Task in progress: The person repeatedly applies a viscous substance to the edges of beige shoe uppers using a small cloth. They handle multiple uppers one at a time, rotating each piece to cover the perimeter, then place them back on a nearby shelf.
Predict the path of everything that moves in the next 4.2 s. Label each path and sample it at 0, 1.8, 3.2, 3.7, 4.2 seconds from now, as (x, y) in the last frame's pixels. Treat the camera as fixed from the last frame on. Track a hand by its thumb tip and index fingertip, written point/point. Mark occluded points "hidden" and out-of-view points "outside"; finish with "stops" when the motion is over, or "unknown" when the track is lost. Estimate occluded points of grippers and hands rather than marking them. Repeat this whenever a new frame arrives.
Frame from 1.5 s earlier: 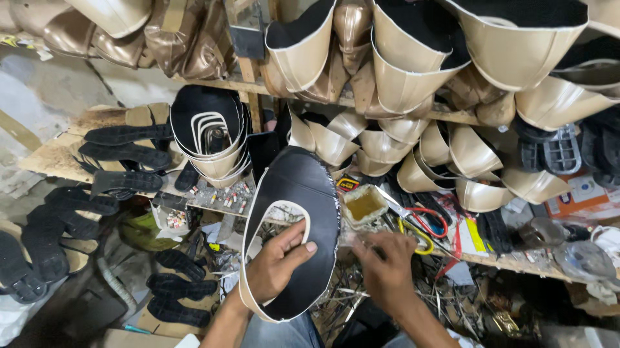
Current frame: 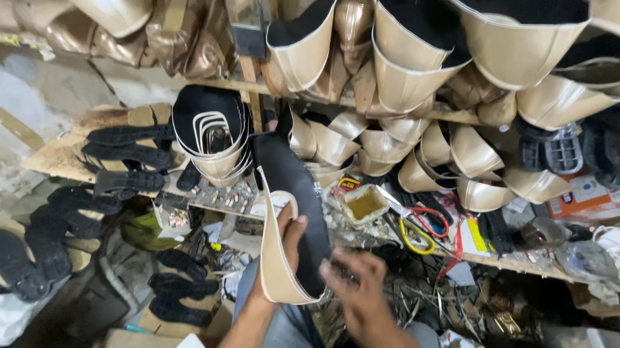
beige shoe upper with black lining: (289, 224) (296, 199) outside hidden hidden
beige shoe upper with black lining: (296, 132) (296, 132) (296, 132) (295, 131) (316, 147)
left hand: (295, 223)/(294, 211) (335, 271)/(317, 257) outside (306, 154)/(288, 141) (321, 171)/(317, 174)
right hand: (343, 292)/(323, 272) (348, 268)/(428, 227) unknown

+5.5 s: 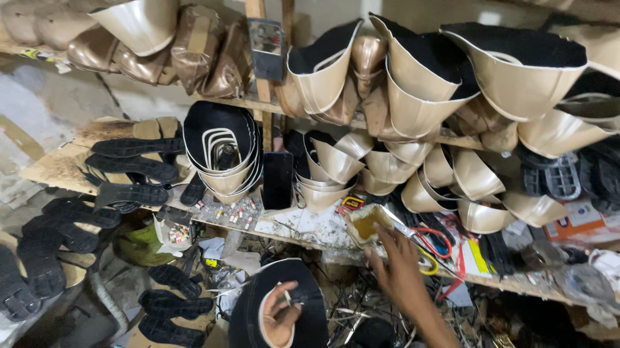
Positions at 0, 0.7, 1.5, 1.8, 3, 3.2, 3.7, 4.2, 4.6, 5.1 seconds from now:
beige shoe upper with black lining: (279, 304) (316, 257) (319, 230) (341, 263) (291, 268) (276, 244) (265, 275) (328, 295) (334, 291) (328, 266)
left hand: (301, 305)/(294, 283) (314, 282)/(309, 247) (323, 286)/(329, 242) (324, 282)/(333, 243) (329, 276)/(332, 237) (333, 283)/(337, 239) (326, 276)/(327, 239) (327, 269)/(330, 245) (326, 259)/(322, 235) (327, 274)/(312, 236)
right hand: (366, 257)/(377, 229) (370, 230)/(371, 219) (374, 271)/(358, 264) (382, 270)/(363, 264) (373, 282)/(359, 277) (372, 282)/(358, 276) (371, 286)/(355, 283) (385, 279)/(360, 271) (352, 301)/(369, 257) (359, 234)/(368, 224)

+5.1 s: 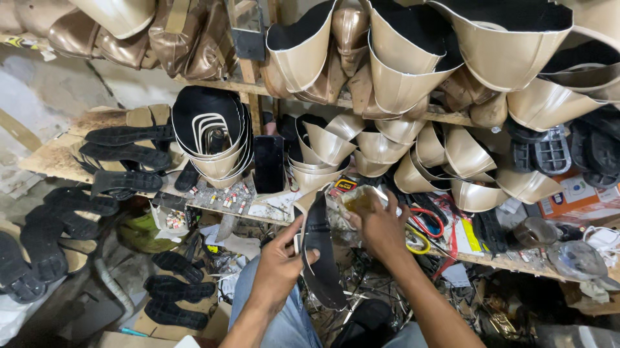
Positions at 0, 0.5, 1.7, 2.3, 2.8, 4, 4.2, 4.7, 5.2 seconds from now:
beige shoe upper with black lining: (319, 246) (316, 253) (299, 261) (307, 266) (308, 258) (308, 256) (300, 261) (303, 251) (310, 254)
left hand: (317, 254)/(303, 217) (315, 247)/(305, 212) (309, 249)/(302, 223) (319, 246)/(317, 225) (316, 242)/(304, 213) (312, 237)/(308, 225) (306, 238)/(302, 230) (311, 241)/(314, 230) (322, 242)/(326, 227)
right hand: (351, 215)/(360, 205) (357, 244)/(338, 230) (354, 215)/(359, 209) (363, 244)/(337, 228) (347, 243)/(355, 209) (339, 244)/(348, 209) (348, 224)/(353, 202) (355, 215)/(363, 212) (363, 235)/(343, 216)

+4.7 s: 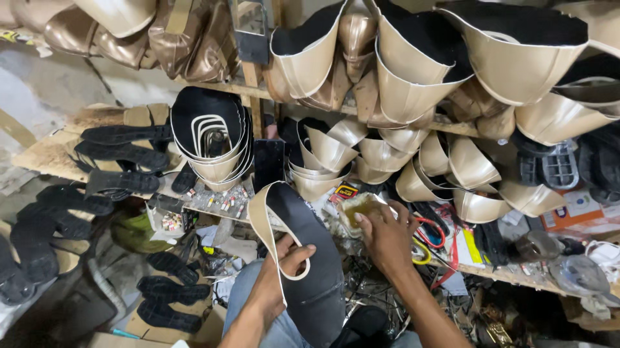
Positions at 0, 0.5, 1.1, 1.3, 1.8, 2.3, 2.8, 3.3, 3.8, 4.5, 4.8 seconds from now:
beige shoe upper with black lining: (302, 259) (309, 262) (284, 247) (289, 251) (290, 249) (301, 254) (268, 247) (275, 265) (283, 259) (276, 264) (275, 261)
left hand: (310, 249)/(314, 237) (322, 250)/(326, 234) (303, 231)/(301, 226) (312, 241)/(313, 241) (313, 246)/(318, 242) (322, 248)/(329, 244) (295, 233)/(301, 237) (309, 259)/(300, 265) (315, 263)/(312, 263) (313, 261)/(308, 264) (311, 254)/(311, 259)
right hand: (356, 222)/(363, 219) (364, 243)/(344, 224) (353, 264)/(354, 233) (349, 249)/(360, 215) (353, 230)/(355, 221) (359, 251)/(336, 236) (356, 261)/(355, 237) (353, 224)/(360, 211) (361, 250)/(340, 235) (370, 253)/(351, 243) (366, 258)/(347, 248)

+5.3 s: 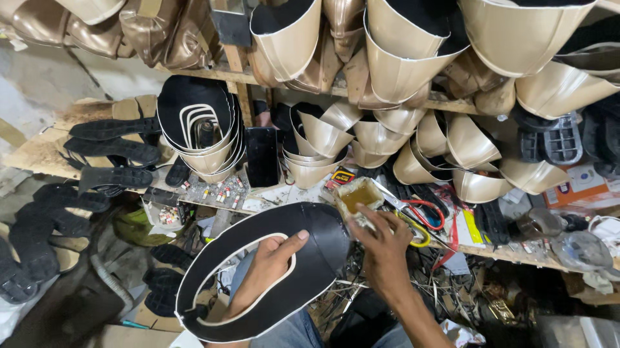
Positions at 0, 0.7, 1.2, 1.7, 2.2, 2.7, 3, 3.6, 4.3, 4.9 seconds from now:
beige shoe upper with black lining: (266, 269) (274, 265) (270, 265) (289, 258) (297, 253) (281, 244) (285, 243) (287, 238) (291, 239) (288, 235)
left hand: (303, 235)/(300, 257) (306, 235)/(288, 255) (296, 231)/(288, 245) (302, 238)/(292, 254) (308, 233)/(299, 250) (308, 238)/(312, 219) (307, 233)/(310, 223) (309, 225)/(303, 231) (309, 227)/(307, 232) (311, 229)/(318, 223)
right hand: (371, 246)/(345, 220) (357, 231)/(340, 208) (366, 248)/(339, 226) (346, 226)/(347, 212) (350, 237)/(339, 204) (348, 211)/(355, 199) (347, 219)/(343, 207) (351, 262)/(330, 249) (350, 272)/(326, 270) (346, 265)/(330, 245)

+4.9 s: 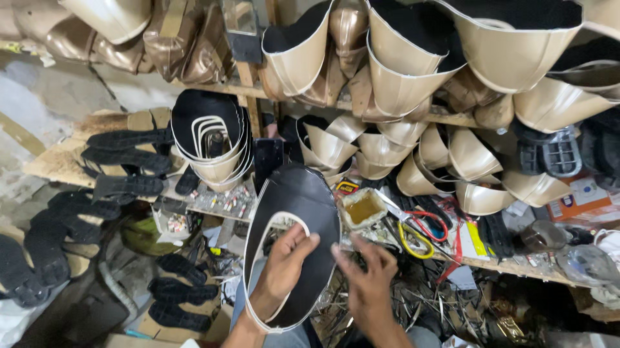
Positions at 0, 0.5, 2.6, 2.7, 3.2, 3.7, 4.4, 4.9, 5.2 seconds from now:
beige shoe upper with black lining: (293, 244) (286, 216) outside outside hidden hidden hidden hidden hidden
beige shoe upper with black lining: (208, 127) (208, 127) (208, 127) (208, 127) (208, 127) (208, 127) (182, 115) (192, 127) (264, 197)
left hand: (316, 238)/(323, 233) (291, 210)/(286, 202) outside outside (197, 265)/(198, 263) (196, 161)/(188, 156) (174, 110)/(169, 115) (216, 134)/(201, 133) (300, 244)/(268, 211)
right hand: (350, 275)/(334, 254) (327, 290)/(406, 253) (362, 271)/(384, 245) (360, 275)/(381, 250) (370, 277)/(386, 251) (349, 285)/(372, 258) (346, 268)/(372, 242) (350, 267)/(376, 242) (360, 257)/(386, 235)

